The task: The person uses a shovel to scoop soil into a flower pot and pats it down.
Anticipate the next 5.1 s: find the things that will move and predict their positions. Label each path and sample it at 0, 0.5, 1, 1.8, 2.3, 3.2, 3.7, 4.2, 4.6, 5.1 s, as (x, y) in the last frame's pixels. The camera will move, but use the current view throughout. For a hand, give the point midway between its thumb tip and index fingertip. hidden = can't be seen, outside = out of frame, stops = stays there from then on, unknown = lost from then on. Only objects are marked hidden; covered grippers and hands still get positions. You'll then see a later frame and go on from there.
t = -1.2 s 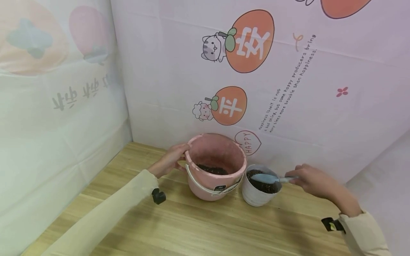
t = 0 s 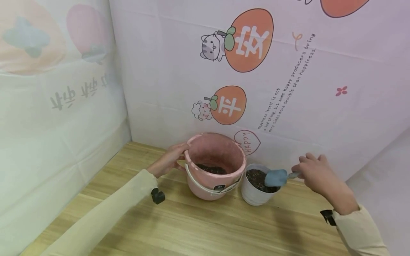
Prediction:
small blue garden shovel: (286, 176) (272, 173) (279, 180) (272, 175) (272, 177) (283, 178) (275, 178) (273, 171) (271, 179) (272, 176)
right hand: (299, 177) (286, 175) (293, 178) (288, 176) (288, 178) (297, 177) (289, 176) (287, 173) (285, 181) (282, 183)

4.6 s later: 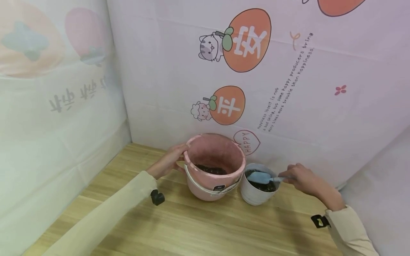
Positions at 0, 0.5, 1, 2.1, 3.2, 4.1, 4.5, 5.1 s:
small blue garden shovel: (271, 178) (272, 176) (267, 180) (250, 175) (272, 169) (284, 173) (289, 163) (281, 146)
right hand: (285, 181) (281, 183) (272, 184) (250, 180) (280, 163) (301, 166) (311, 161) (305, 146)

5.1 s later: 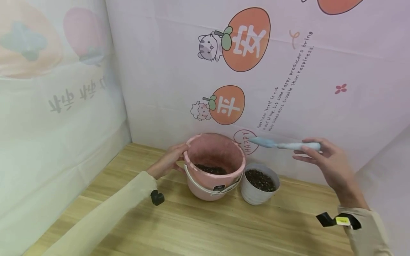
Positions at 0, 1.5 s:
small blue garden shovel: (281, 146) (232, 162)
right hand: (306, 146) (241, 153)

